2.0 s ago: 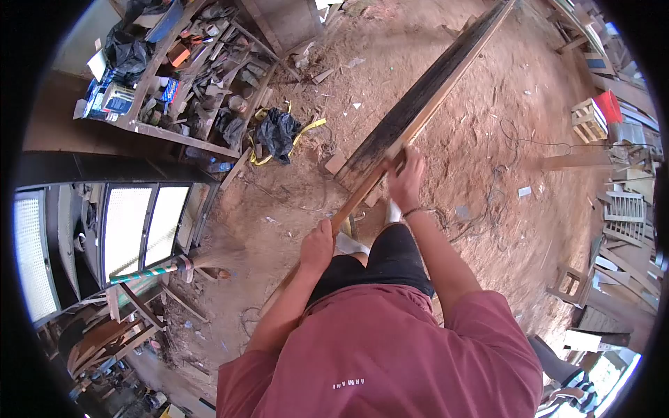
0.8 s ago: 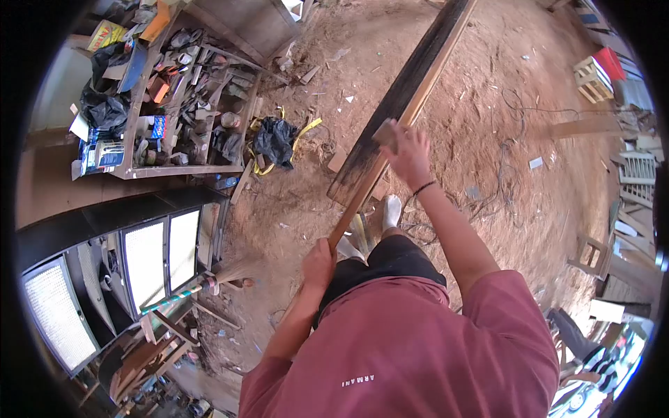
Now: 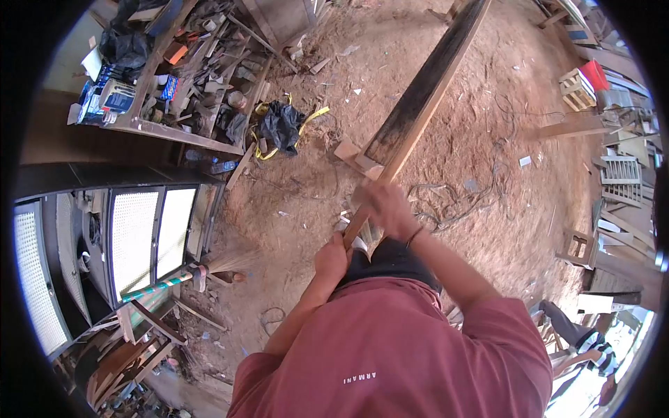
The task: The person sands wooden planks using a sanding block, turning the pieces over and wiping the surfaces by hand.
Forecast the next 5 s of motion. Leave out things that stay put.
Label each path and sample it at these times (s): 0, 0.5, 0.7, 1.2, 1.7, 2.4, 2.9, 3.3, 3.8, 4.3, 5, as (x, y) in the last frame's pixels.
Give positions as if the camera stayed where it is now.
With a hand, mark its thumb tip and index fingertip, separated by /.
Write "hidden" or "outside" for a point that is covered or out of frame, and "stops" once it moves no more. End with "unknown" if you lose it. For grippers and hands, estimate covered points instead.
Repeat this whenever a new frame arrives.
sanding block: (365, 194) (369, 198) (421, 115) (430, 108) (431, 99) (373, 177) (379, 178) (417, 104) (414, 111) (402, 134) (399, 140)
long light-brown wooden plank: (421, 122) (422, 121) (431, 108) (439, 94) (441, 89) (433, 100) (429, 106) (436, 93) (434, 97) (426, 113) (421, 125)
left hand: (351, 248)/(340, 236) (350, 248)/(342, 236) (350, 249)/(340, 235) (348, 248)/(339, 235) (348, 247)/(339, 235) (348, 246)/(338, 235) (350, 247)/(340, 235) (348, 247)/(337, 235) (348, 247)/(338, 236) (349, 247)/(339, 234) (333, 277)/(321, 260)
right hand: (365, 211)/(364, 182) (370, 212)/(372, 185) (413, 131)/(422, 117) (419, 122)/(431, 105) (421, 114)/(428, 104) (379, 190)/(374, 174) (385, 188)/(381, 166) (416, 116)/(420, 100) (411, 122)/(414, 108) (400, 147)/(407, 127) (395, 149)/(408, 127)

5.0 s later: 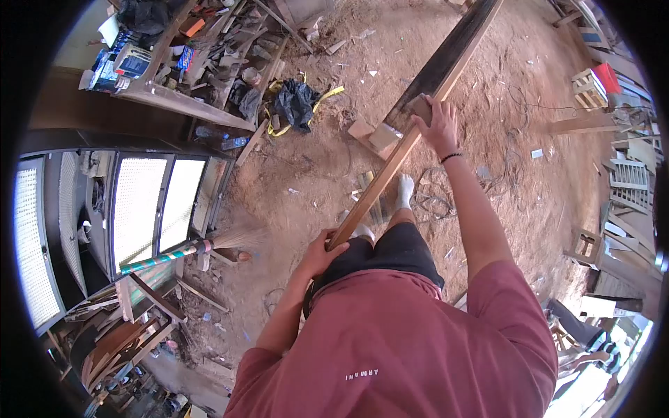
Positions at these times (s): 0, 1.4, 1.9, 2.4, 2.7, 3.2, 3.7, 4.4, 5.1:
sanding block: (419, 108) (327, 246) (318, 254) (359, 193) (408, 117) (324, 255) (316, 272) (309, 273) (316, 271)
long light-brown wooden plank: (441, 94) (425, 119) (438, 101) (446, 86) (437, 100) (414, 135) (402, 151) (394, 165) (396, 163)
left hand: (347, 244)/(335, 229) (320, 246)/(330, 252) (320, 247)/(329, 251) (321, 247)/(331, 252) (321, 248)/(332, 253) (326, 246)/(336, 250) (327, 242)/(341, 247) (322, 238)/(334, 242) (325, 242)/(341, 243)
right hand: (415, 116)/(429, 96) (330, 253)/(326, 233) (325, 261)/(322, 248) (360, 208)/(364, 181) (401, 126)/(416, 109) (326, 264)/(329, 239) (317, 286)/(315, 261) stops

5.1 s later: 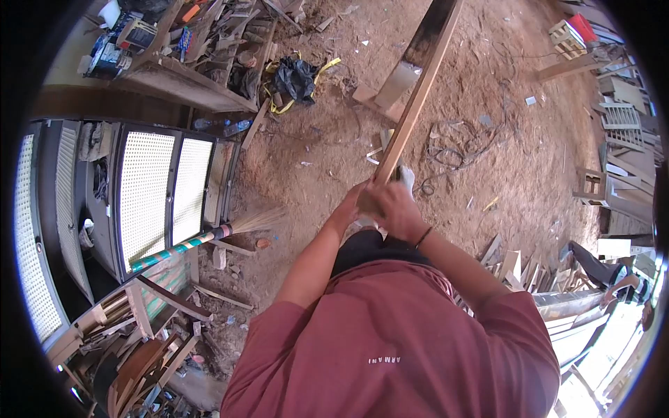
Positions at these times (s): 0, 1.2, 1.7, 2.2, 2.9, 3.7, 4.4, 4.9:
sanding block: (369, 202) (423, 80) (373, 170) (470, 37) (439, 158) (405, 160) (417, 121) (421, 98)
long light-brown wooden plank: (423, 89) (436, 64) (430, 66) (430, 61) (439, 57) (453, 45) (459, 30) (465, 19)
left hand: (367, 178)/(382, 180) (367, 177)/(379, 185) (362, 180)/(375, 189) (365, 178)/(376, 190) (374, 183)/(379, 186) (406, 195)/(396, 157) (437, 140)/(423, 97) (450, 103)/(437, 66)
right hand: (370, 221)/(365, 189) (416, 88)/(428, 71) (383, 184)/(372, 161) (458, 33)/(470, 33) (444, 149)/(434, 146) (409, 141)/(396, 143) (424, 99)/(407, 105) (425, 76)/(410, 86)

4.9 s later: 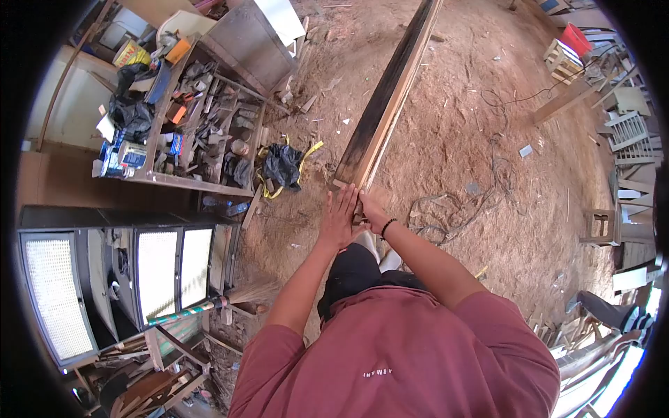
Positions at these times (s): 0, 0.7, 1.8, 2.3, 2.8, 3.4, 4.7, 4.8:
sanding block: (358, 212) (375, 177) (413, 92) (414, 93) (423, 78) (431, 54) (410, 42) (404, 59)
long light-brown wooden plank: (389, 119) (394, 102) (417, 57) (415, 60) (420, 50) (428, 28) (423, 42) (422, 46)
left hand: (370, 226)/(356, 189) (378, 212)/(368, 165) (414, 102)/(405, 73) (413, 109)/(404, 76) (419, 83)/(414, 54) (430, 59)/(425, 33) (405, 88)/(401, 74) (405, 91)/(398, 79)
right hand: (359, 189)/(349, 199) (375, 160)/(369, 166) (413, 77)/(407, 79) (411, 77)/(407, 82) (420, 63)/(412, 67) (430, 41)/(423, 49) (413, 48)/(409, 37) (410, 67)/(402, 55)

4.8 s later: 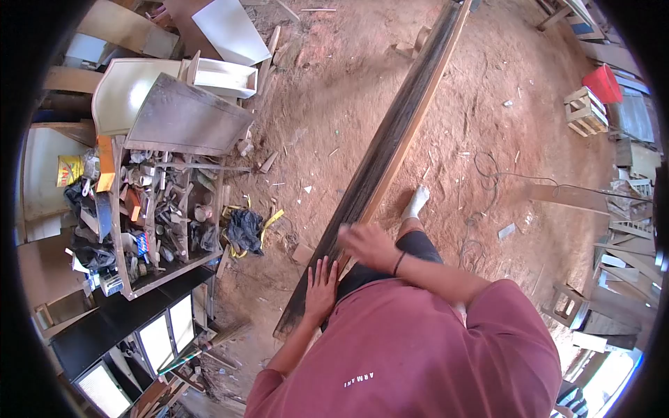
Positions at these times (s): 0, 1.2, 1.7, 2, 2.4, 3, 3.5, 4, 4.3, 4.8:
sanding block: (345, 236) (374, 186) (338, 275) (342, 266) (294, 335) (286, 352) (273, 375) (259, 398) stops
long light-brown wooden plank: (387, 180) (372, 207) (364, 223) (329, 281) (311, 312) (293, 342) (281, 364) (274, 374) stops
left hand: (337, 281)/(333, 261) (335, 281)/(327, 266) (335, 288)/(324, 275) (299, 340)/(284, 334) (283, 369)/(274, 366) (285, 367)/(274, 363) (269, 387)/(258, 385) stops
right hand: (350, 251)/(342, 232) (385, 192)/(370, 187) (355, 272)/(330, 271) (356, 262)/(331, 263) (306, 335)/(286, 333) (299, 353)/(278, 351) (282, 376)/(264, 373) (265, 397)/(250, 396) stops

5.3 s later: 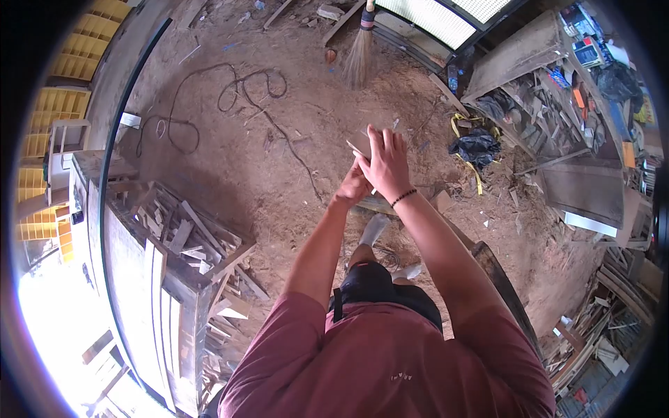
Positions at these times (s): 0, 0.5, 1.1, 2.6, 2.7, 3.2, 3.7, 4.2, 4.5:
sanding block: (361, 146) (367, 154) (438, 189) (445, 350) (432, 352) (425, 371) (499, 374) (537, 360) (540, 364)
long light-brown wooden plank: (468, 254) (467, 253) (478, 265) (517, 334) (518, 338) (527, 351) (535, 359) (538, 364) (540, 367)
left hand: (374, 174)/(370, 147) (376, 174)/(372, 147) (369, 158)/(375, 142) (489, 297)/(503, 306) (495, 303)/(508, 313) (514, 331)/(523, 338) (524, 349)/(530, 352) (530, 354)/(535, 358) (532, 361)/(538, 363)
right hand: (361, 154)/(371, 125) (368, 165)/(379, 137) (431, 195)/(451, 173) (446, 346)/(448, 352) (431, 350)/(432, 355) (430, 369)/(419, 367) (502, 371)/(500, 372) (533, 360)/(539, 361) (537, 364)/(542, 365)

